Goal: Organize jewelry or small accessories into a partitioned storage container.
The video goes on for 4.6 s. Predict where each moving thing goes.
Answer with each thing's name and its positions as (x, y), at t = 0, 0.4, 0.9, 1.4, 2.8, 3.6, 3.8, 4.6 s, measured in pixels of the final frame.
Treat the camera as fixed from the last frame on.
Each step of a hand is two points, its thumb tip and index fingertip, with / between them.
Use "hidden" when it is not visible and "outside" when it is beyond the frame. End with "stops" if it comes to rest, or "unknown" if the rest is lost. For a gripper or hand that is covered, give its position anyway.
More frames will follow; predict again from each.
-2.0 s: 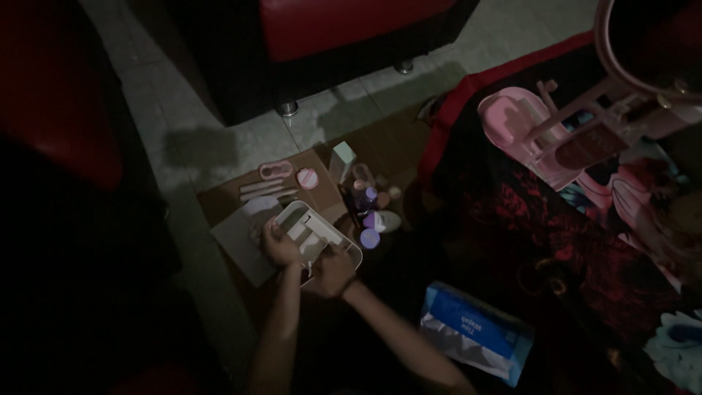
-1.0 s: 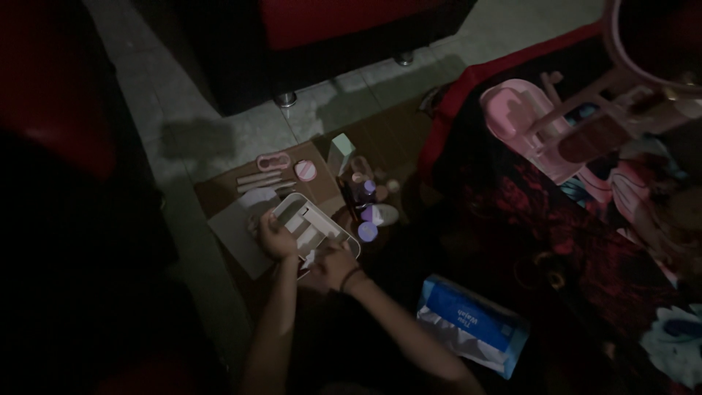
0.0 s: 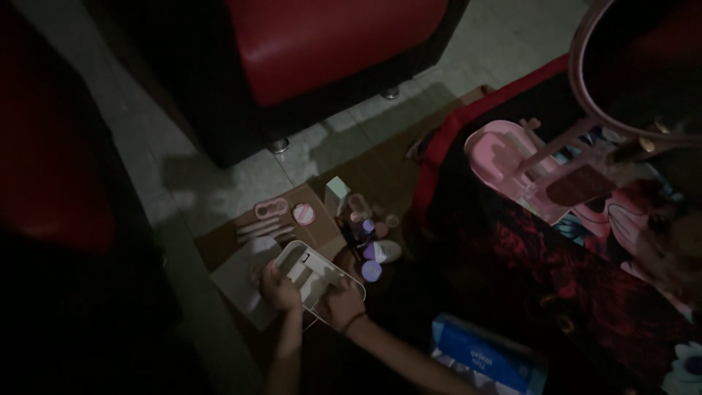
crumpled white tissue: hidden hidden hidden hidden (322, 298) hidden hidden (325, 282)
left hand: (271, 265)/(274, 260) (269, 261)/(274, 257) (268, 262)/(270, 257) (270, 265)/(274, 258) (276, 258)/(278, 256) (275, 259)/(275, 257) (276, 259)/(276, 257) (296, 252)/(295, 252)
right hand: (323, 309)/(330, 302) (318, 307)/(326, 298) (318, 310)/(329, 298) (316, 319)/(320, 312) (326, 286)/(321, 277) (300, 300)/(307, 297) (310, 310)/(310, 300) (323, 310)/(323, 287)

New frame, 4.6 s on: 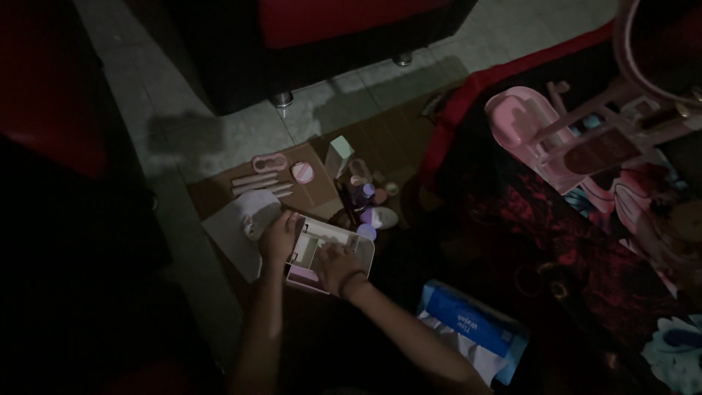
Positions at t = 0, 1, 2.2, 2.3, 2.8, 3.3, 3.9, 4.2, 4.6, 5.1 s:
white partitioned organizer tray: (327, 249) (324, 234) stops
crumpled white tissue: (322, 246) hidden (330, 237) (332, 241) (341, 231) (340, 233) (339, 235) (339, 236) hidden hidden
left hand: (296, 214)/(294, 214) (282, 210)/(283, 211) stops
right hand: (319, 272)/(320, 250) (310, 281)/(323, 247) (323, 252)/(325, 239) (333, 250)/(339, 241) (331, 248)/(332, 233) (321, 238)/(325, 234) (326, 246)/(333, 248) (323, 252)/(331, 246) (323, 258)/(329, 252) (319, 249)/(326, 235)

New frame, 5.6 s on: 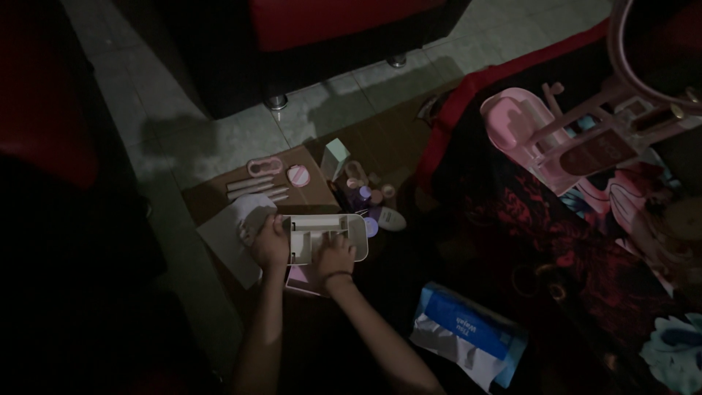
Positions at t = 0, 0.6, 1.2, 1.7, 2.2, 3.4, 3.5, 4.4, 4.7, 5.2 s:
right hand: (318, 251)/(328, 235) (316, 246)/(316, 236) (326, 247)/(323, 241) (319, 262)/(320, 259) (324, 244)/(321, 242) (325, 269)/(316, 264) (318, 258)/(315, 257) (302, 258)/(305, 257) (308, 246)/(310, 247) (309, 254)/(312, 255)

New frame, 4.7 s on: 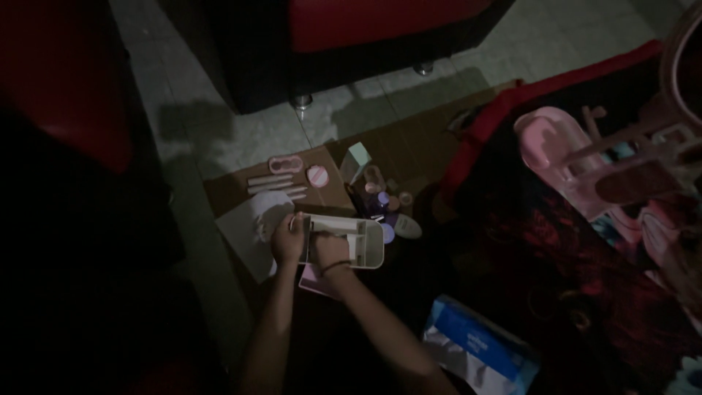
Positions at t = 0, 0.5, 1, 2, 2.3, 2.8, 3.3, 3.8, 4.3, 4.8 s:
crumpled white tissue: hidden hidden hidden hidden hidden (324, 219) (357, 242) (336, 238) (320, 257) (387, 242)
left hand: (301, 214)/(294, 215) (298, 213)/(294, 215) (297, 213)/(294, 216) (297, 215)/(294, 217) (298, 215)/(294, 216) (297, 214)/(293, 219) (302, 211)/(297, 216) (312, 211)/(309, 216) (303, 217)/(302, 215) (306, 215)/(289, 204)
right hand: (319, 244)/(320, 245) (319, 252)/(322, 253) (305, 249)/(310, 248) (313, 241)/(316, 233) (312, 252)/(313, 251) (325, 227)/(325, 222) (362, 241)/(355, 234) (338, 247)/(336, 234) (319, 266)/(325, 260) (383, 245)/(387, 241)

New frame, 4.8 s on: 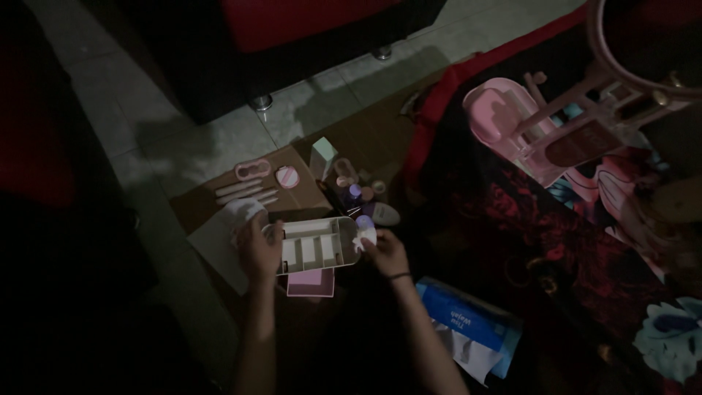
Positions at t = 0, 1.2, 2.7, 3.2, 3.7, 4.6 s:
crumpled white tissue: (363, 238) (250, 234) stops
white tissue sheet: hidden hidden (380, 224) (348, 211) (352, 219) (349, 230)
left hand: (280, 222)/(263, 212) (238, 213)/(234, 208) (354, 254)/(336, 206) (338, 267)/(325, 219) (340, 270)/(326, 228) (340, 271)/(329, 225)
right hand: (364, 240)/(368, 235) (306, 209)/(299, 205) (401, 208)/(401, 202) (330, 211)/(317, 220) (337, 225)/(333, 234) (333, 215)/(329, 219)

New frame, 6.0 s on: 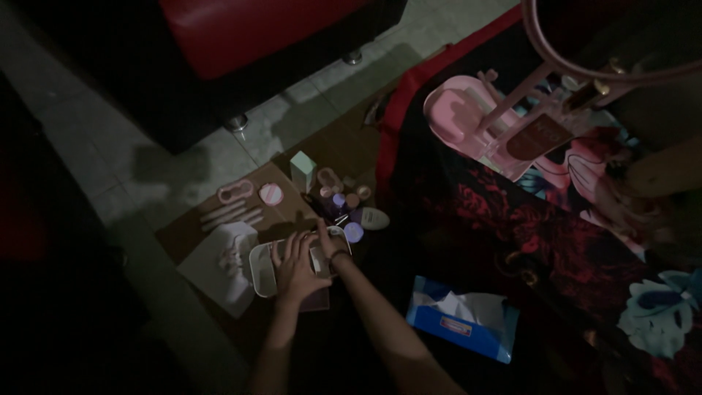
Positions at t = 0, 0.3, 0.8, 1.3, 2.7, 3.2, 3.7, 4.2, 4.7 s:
right hand: (319, 219)/(321, 235) (318, 228)/(325, 237) (314, 235)/(317, 237) (326, 247)/(326, 238) (324, 225)/(309, 247) (315, 237)/(321, 242) (333, 222)/(316, 236) (322, 225)/(319, 241) (333, 223)/(319, 241)

